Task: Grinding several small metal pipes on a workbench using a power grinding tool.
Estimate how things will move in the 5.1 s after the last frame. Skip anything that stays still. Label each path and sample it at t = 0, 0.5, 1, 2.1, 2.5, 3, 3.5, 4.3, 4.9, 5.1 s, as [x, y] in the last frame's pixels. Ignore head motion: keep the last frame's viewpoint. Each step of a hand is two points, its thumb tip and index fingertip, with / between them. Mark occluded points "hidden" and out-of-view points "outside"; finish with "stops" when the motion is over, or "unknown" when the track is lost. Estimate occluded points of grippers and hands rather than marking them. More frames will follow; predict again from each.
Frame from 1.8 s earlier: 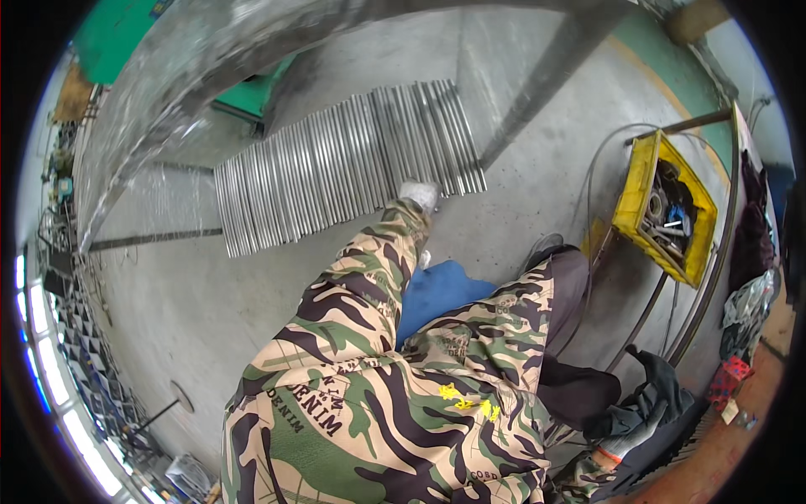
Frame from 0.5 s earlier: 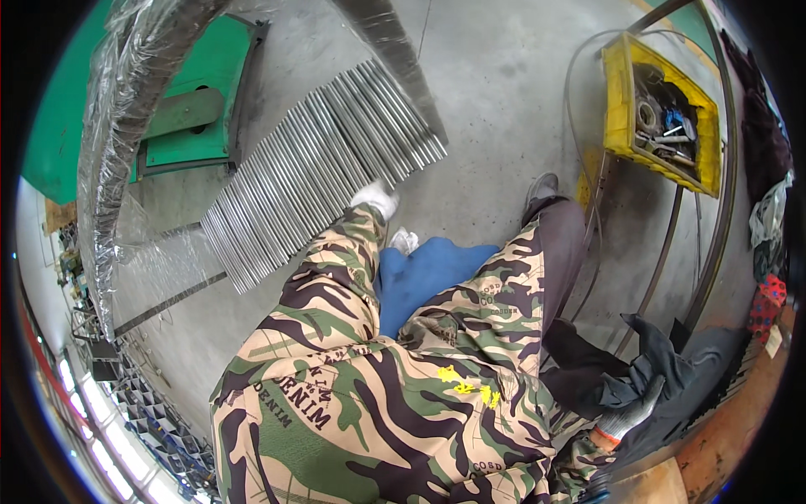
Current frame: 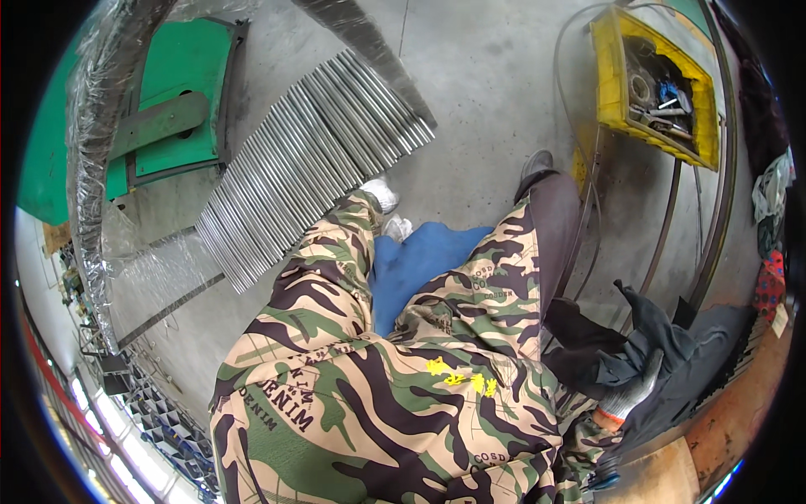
small dark grey rag: [640, 346] [660, 365] [674, 397] [641, 447] [622, 443] hidden hidden hidden hidden hidden
left hand: [397, 198]/[387, 186] [354, 259]/[353, 263] [370, 256]/[364, 254] [497, 148]/[505, 134] [646, 276]/[672, 283] [611, 386]/[629, 372] [593, 407]/[608, 390] [570, 412]/[604, 393] [569, 412]/[585, 398] [581, 401]/[591, 390]
right hand: [656, 352]/[649, 336] [696, 351]/[690, 327] [713, 383]/[715, 352] [633, 450]/[647, 446] [626, 443]/[623, 457] unknown

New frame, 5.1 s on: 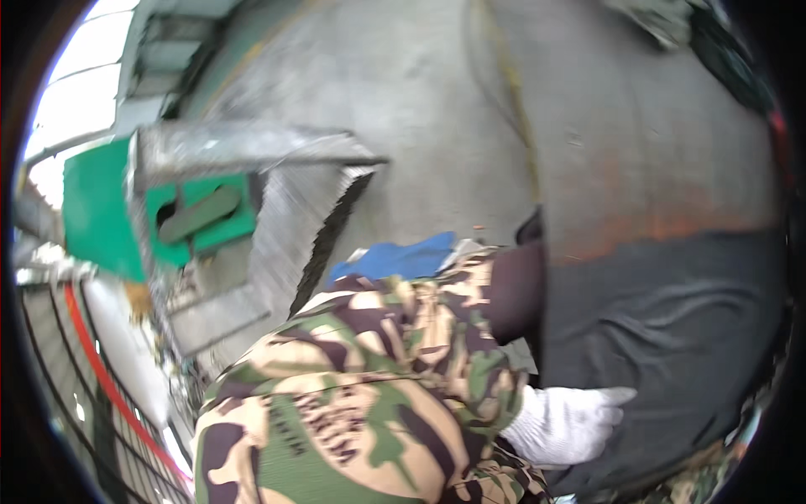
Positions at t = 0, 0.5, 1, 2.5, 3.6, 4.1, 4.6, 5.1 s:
bunch of short metal pipes: [759, 390] hidden hidden [713, 380] [705, 392] [701, 361] [700, 363] [698, 375]
single short metal pipe: hidden hidden hidden hidden [726, 390] [727, 371] [729, 371] [725, 384]
left hand: [580, 437]/[596, 422] [613, 400]/[588, 405] unknown

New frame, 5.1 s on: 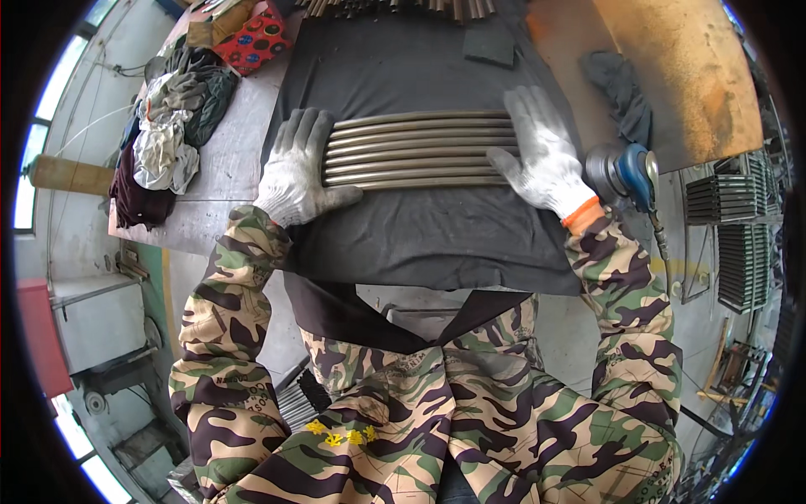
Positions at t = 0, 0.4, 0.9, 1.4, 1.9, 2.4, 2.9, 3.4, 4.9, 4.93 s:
bunch of short metal pipes: [418, 150] [413, 151] [423, 152] [420, 156] [432, 164] [421, 152] [438, 147] [418, 144] [404, 154] [399, 151]
single short metal pipe: [418, 117] [412, 117] [421, 106] [405, 50] outside hidden hidden hidden hidden hidden
blue pneumatic grinder: [622, 175] [622, 175] [622, 175] [622, 175] [622, 175] [622, 175] [628, 180] [637, 142] [481, 154] [475, 155]
left hand: [351, 187]/[326, 111] [351, 188]/[331, 112] [359, 189]/[347, 111] [364, 190]/[339, 115] [370, 203]/[344, 123] [363, 187]/[339, 113] [359, 184]/[333, 115] [389, 152]/[363, 105] [385, 136]/[361, 100] [379, 132]/[354, 97]
right hand: [492, 154]/[511, 98] [483, 158]/[495, 105] [487, 105]/[486, 94] [512, 79]/[506, 70] [506, 24]/[512, 23] [506, 122]/[514, 83] [610, 139]/[630, 109] [631, 128]/[644, 103] [498, 123]/[502, 92] [494, 126]/[498, 94]

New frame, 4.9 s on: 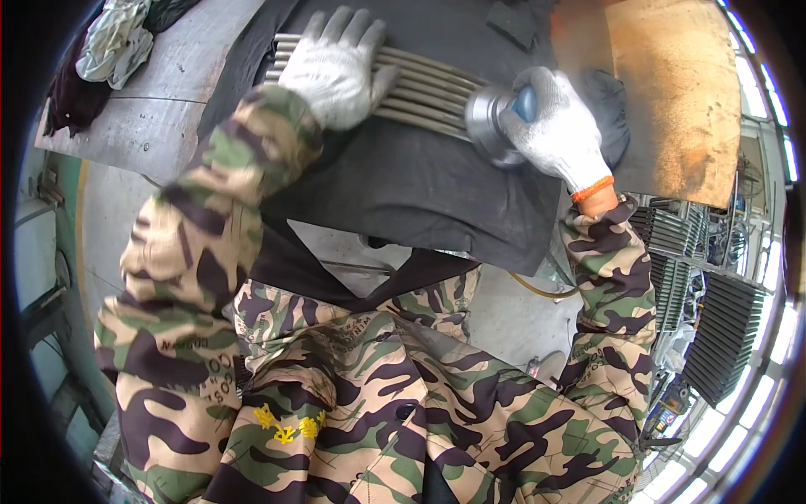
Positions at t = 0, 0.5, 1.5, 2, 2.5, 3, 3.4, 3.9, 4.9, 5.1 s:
bunch of short metal pipes: [398, 89] [406, 86] [418, 102] [419, 93] [423, 94] [414, 86] [426, 98] [407, 100] [392, 102] [397, 105]
blue pneumatic grinder: [509, 118] [511, 106] [462, 81] [456, 90] [478, 81] [485, 101] [523, 101] [531, 110] [453, 66] [463, 92]
left hand: [388, 62]/[376, 19] [403, 70]/[387, 21] [383, 72]/[362, 22] [390, 66]/[370, 17] [386, 63]/[367, 15] [387, 59]/[372, 15] [385, 56]/[388, 17] [378, 62]/[387, 23] [369, 66]/[365, 27] [376, 70]/[376, 29]
right hand: [509, 101]/[522, 75] [519, 100]/[534, 77] [479, 78]/[490, 51] [475, 81]/[487, 55] [491, 75]/[504, 52] [495, 87]/[510, 65] [510, 91]/[526, 71] [522, 100]/[537, 80] [454, 71]/[464, 50] [459, 82]/[469, 58]

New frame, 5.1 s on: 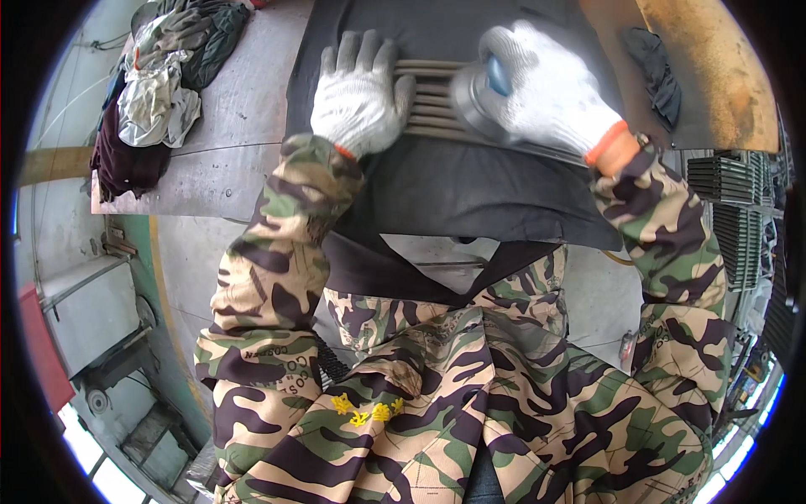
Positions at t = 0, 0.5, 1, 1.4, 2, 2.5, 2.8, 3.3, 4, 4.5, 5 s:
bunch of short metal pipes: [447, 103] [456, 104] [412, 85] [412, 85] [412, 85] [412, 85] [412, 85] [412, 85] [412, 85] [412, 85] [435, 101]
blue pneumatic grinder: [485, 92] [487, 80] [515, 54] [519, 64] [514, 65] [495, 59] [486, 56] [484, 56] [476, 58] [477, 59] [621, 78]
left hand: [410, 82]/[395, 44] [406, 84]/[393, 50] [554, 144]/[549, 129] [576, 139]/[585, 133] [562, 140]/[573, 140] [549, 134]/[555, 137] [544, 128]/[553, 131] [542, 126]/[551, 130] [538, 128]/[548, 129] [536, 132]/[545, 131] [491, 132]/[468, 77]
right hand: [487, 75]/[489, 47] [487, 74]/[491, 44] [503, 33]/[523, 9] [519, 45]/[531, 21] [516, 47]/[531, 29] [495, 42]/[511, 25] [486, 38]/[500, 23] [487, 38]/[498, 25] [481, 37]/[488, 23] [482, 39]/[488, 28] [609, 53]/[610, 40]

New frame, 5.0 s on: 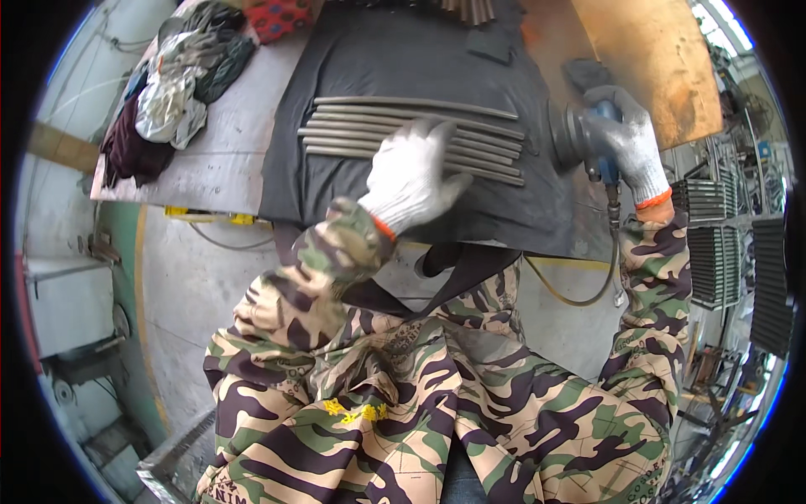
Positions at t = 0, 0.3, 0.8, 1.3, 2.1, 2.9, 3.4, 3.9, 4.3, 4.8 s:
bunch of short metal pipes: [409, 136] [376, 144] [354, 149] [377, 142] [413, 141] [418, 131] [423, 136] [413, 129] [417, 128] [418, 121]
blue pneumatic grinder: [586, 134] [567, 159] [569, 169] [514, 139] [495, 133] [486, 123] [465, 123] stops
left hand: [462, 178]/[447, 126] [459, 177]/[459, 113] [468, 171]/[472, 110] [373, 142]/[361, 93] [400, 136]/[383, 95] [387, 108]/[366, 68] [379, 115]/[358, 78] [360, 113]/[347, 76] [363, 107]/[346, 72] [363, 96]/[342, 69]
right hand: [578, 111]/[581, 97] [575, 155]/[584, 131] [576, 167]/[587, 141] [525, 132]/[529, 107] [497, 120]/[504, 97] [487, 116]/[495, 94] [462, 110]/[470, 88] stops

